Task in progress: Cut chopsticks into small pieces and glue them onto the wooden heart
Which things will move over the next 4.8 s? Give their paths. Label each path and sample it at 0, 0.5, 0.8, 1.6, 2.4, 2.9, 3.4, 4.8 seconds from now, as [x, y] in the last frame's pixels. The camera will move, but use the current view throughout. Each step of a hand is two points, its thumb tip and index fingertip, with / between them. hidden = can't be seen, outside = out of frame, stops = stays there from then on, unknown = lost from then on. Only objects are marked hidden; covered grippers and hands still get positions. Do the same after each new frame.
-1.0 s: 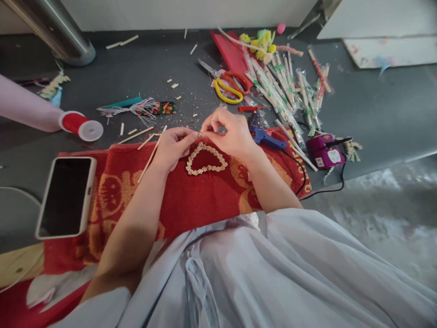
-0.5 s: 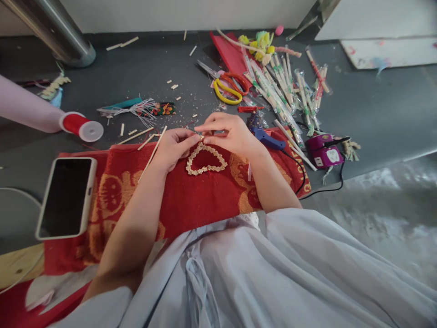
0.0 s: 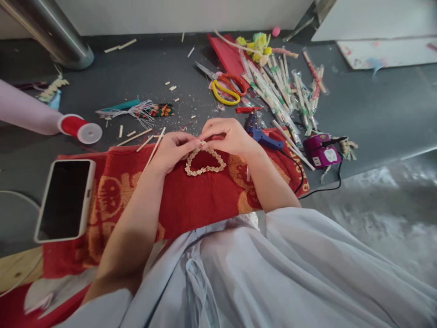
small wooden chopstick piece: [203, 143] [203, 142] [203, 142] [201, 144] [201, 142] [202, 133] [201, 134] [202, 130]
left hand: [204, 143]/[199, 148] [204, 145]/[200, 147] [204, 145]/[199, 146] [202, 147]/[199, 148] [202, 144]/[199, 146] [195, 132]/[193, 132] [198, 139]/[202, 132] [185, 123]/[176, 133]
right hand: [199, 148]/[198, 145] [198, 148]/[199, 144] [199, 147]/[199, 144] [199, 148]/[197, 145] [198, 147]/[197, 142] [199, 139]/[200, 133] stops

